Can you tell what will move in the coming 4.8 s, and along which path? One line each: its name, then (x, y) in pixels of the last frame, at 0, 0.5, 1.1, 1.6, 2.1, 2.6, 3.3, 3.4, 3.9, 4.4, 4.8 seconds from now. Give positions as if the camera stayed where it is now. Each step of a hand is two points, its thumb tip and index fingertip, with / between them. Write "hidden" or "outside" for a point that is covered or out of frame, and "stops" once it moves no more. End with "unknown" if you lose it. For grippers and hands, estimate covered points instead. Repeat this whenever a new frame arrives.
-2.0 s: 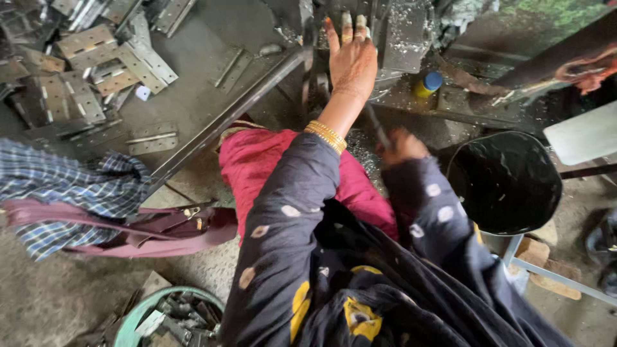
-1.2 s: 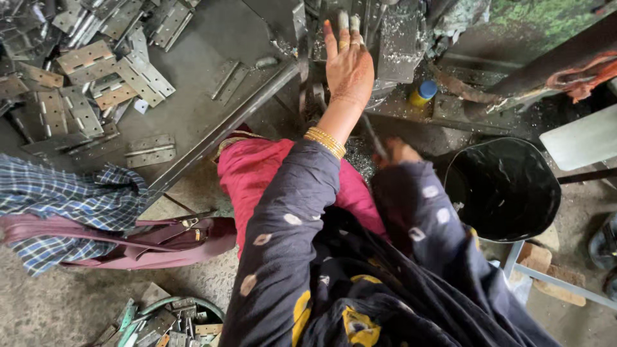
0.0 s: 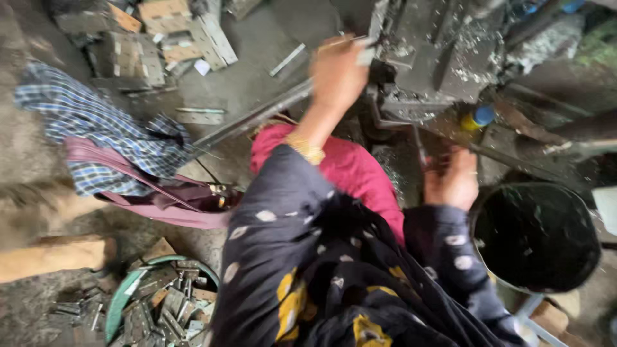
bent metal lever handle: (422, 152) (415, 143) (420, 147) (413, 159) (405, 163) (406, 160) (403, 166) (407, 161) (416, 154) (426, 148) (423, 137)
grey steel hinge: (288, 61) (277, 61) (404, 68) (421, 28) (409, 51) (408, 46) (412, 29) (419, 24) (424, 21) (435, 35) (414, 61)
left hand: (359, 58)/(361, 40) (280, 65)/(267, 51) (418, 97)/(407, 74) (429, 64)/(420, 41) (412, 76)/(410, 53) (408, 78)/(408, 62) (418, 57)/(419, 38) (418, 60)/(419, 45) (427, 53)/(424, 37) (436, 68)/(433, 57) (414, 97)/(406, 83)
right hand: (430, 157)/(449, 146) (427, 137)/(435, 128) (429, 144)/(442, 133) (410, 169)/(428, 160) (404, 175)/(417, 168) (401, 173)/(413, 171) (401, 174)/(417, 170) (399, 178)/(414, 173) (410, 166)/(431, 154) (443, 147)/(457, 127) (429, 143)/(449, 129)

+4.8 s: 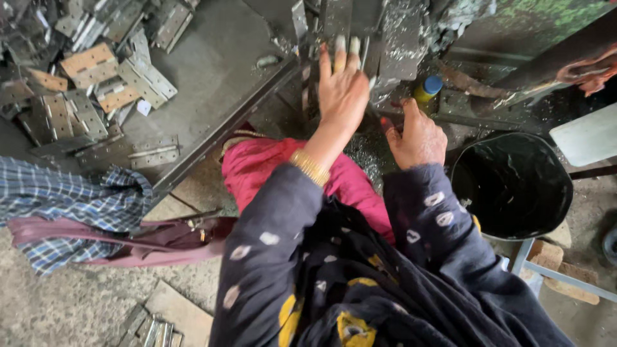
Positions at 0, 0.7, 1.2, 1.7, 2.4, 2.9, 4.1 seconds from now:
bent metal lever handle: (379, 118) (378, 128) (373, 145) (374, 138) (376, 129) (381, 123) (378, 132)
grey steel hinge: (349, 46) (351, 20) (344, 11) (337, 6) hidden hidden hidden
pale steel hinge: (148, 81) (148, 81) (148, 81) (148, 81) (148, 81) (331, 67) (347, 45)
left hand: (364, 81)/(354, 68) (361, 56)/(358, 39) (356, 39)/(354, 19) (355, 26)/(353, 0) (181, 84)/(177, 82) (332, 57)/(325, 28) (367, 64)/(353, 42)
right hand: (385, 122)/(401, 105) (376, 153)/(390, 141) (374, 157)/(387, 145) (371, 159)/(384, 142) (394, 122)/(405, 106) (393, 128)/(402, 109) (375, 152)/(390, 135)

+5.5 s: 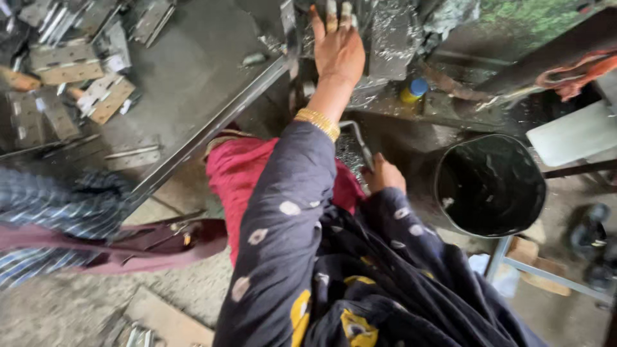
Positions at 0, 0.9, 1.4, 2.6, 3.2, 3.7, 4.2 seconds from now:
bent metal lever handle: (365, 150) (377, 132) (371, 149) (363, 145) (368, 141) (369, 139) (368, 126)
pale steel hinge: (339, 13) (352, 55) (342, 42) (334, 23) (321, 16) hidden hidden
rust-tinted steel hinge: (106, 97) (106, 97) (106, 97) (106, 97) (106, 97) (79, 105) (219, 76)
left hand: (356, 35)/(354, 13) (366, 72)/(355, 54) (360, 66)/(348, 42) (346, 51)/(343, 29) (342, 31)/(341, 7) (134, 98)/(85, 89) (218, 67)/(222, 62)
right hand: (363, 167)/(377, 153) (388, 130)/(395, 110) (367, 158)/(384, 143) (367, 162)/(381, 145) (362, 162)/(372, 147) (394, 124)/(402, 107) (385, 112)/(391, 99)

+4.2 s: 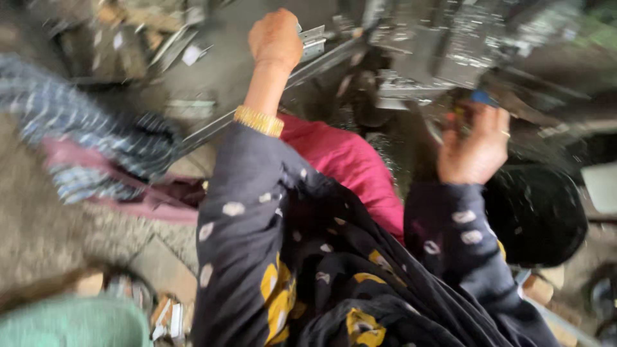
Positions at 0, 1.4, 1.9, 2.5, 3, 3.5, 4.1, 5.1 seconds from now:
bent metal lever handle: (434, 130) (412, 155) (412, 155) (420, 149) (436, 141) (431, 131) (412, 147) (411, 156)
rust-tinted steel hinge: (308, 42) (434, 38) (436, 20) (446, 12) (464, 25) (438, 42) (435, 40) (430, 20)
left hand: (291, 37)/(295, 33) (426, 64)/(427, 40) (432, 48)/(436, 23) (441, 46)/(438, 29) (453, 57)/(453, 42) (428, 75)/(419, 66) (426, 72)/(424, 54) (431, 40)/(434, 12)
right hand: (454, 121)/(465, 109) (408, 164)/(430, 152) (402, 173)/(420, 166) (411, 161)/(438, 147) (446, 134)/(471, 118) (436, 139)/(451, 129) (403, 168)/(425, 158) (401, 175)/(421, 166)

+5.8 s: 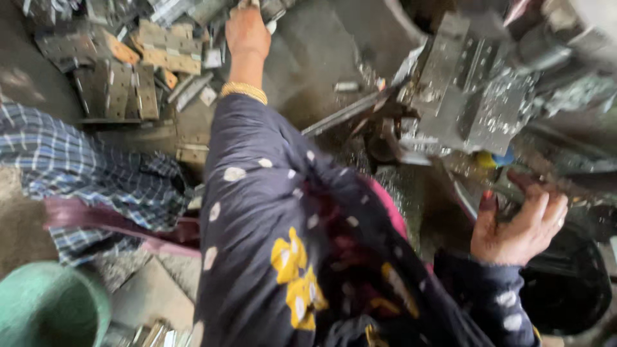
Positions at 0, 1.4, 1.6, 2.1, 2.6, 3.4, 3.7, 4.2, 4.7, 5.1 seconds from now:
bent metal lever handle: (463, 198) (453, 214) (453, 216) (453, 214) (456, 215) (433, 222) (438, 207) (429, 219) (438, 212) (480, 221)
grey steel hinge: (265, 10) (294, 99) (298, 87) (454, 109) (457, 117) (451, 106) (453, 103) (461, 94) (478, 77) (443, 145)
left hand: (272, 26)/(257, 7) (289, 95)/(287, 59) (295, 97)/(279, 83) (439, 135)/(448, 125) (459, 163)/(446, 143) (461, 135)/(462, 117) (456, 138)/(460, 117) (464, 122)/(467, 103) (480, 105)/(485, 87) (450, 171)/(457, 148)
right hand: (488, 199)/(513, 189) (453, 226)/(480, 217) (456, 231)/(482, 216) (455, 229)/(481, 217) (435, 229)/(464, 213) (426, 227)/(444, 220) (428, 226)/(430, 221) (421, 233)/(438, 226) (421, 227)/(442, 217) (484, 222)/(520, 208)

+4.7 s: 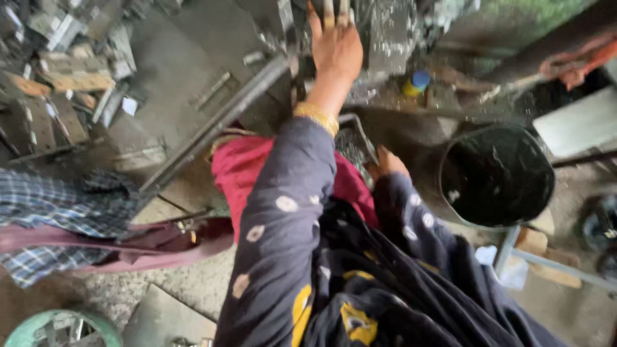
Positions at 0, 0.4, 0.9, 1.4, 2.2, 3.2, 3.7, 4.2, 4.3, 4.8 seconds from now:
bent metal lever handle: (368, 145) (369, 125) (369, 126) (362, 152) (362, 155) (362, 136) (366, 131) (363, 134) (360, 133) (363, 151)
grey steel hinge: (336, 12) (328, 79) (331, 65) (329, 42) (326, 25) hidden hidden hidden hidden hidden
dark steel hinge: (213, 92) (213, 92) (213, 92) (213, 92) (213, 92) (212, 101) (215, 87) (328, 80) (327, 69) (330, 46)
left hand: (348, 35)/(347, 18) (343, 99)/(337, 76) (341, 85)/(337, 67) (350, 71)/(340, 47) (340, 46)/(337, 21) (213, 108)/(189, 88) (217, 90)/(204, 80) (348, 97)/(339, 77) (348, 93)/(338, 71) (348, 69)/(339, 47)
right hand: (361, 164)/(376, 148) (378, 127)/(396, 102) (376, 132)/(388, 108) (362, 171)/(375, 161) (361, 162)/(374, 151) (372, 122)/(386, 104) (376, 131)/(387, 108) (369, 134)/(381, 116) (365, 136)/(381, 118) (359, 169)/(374, 159)

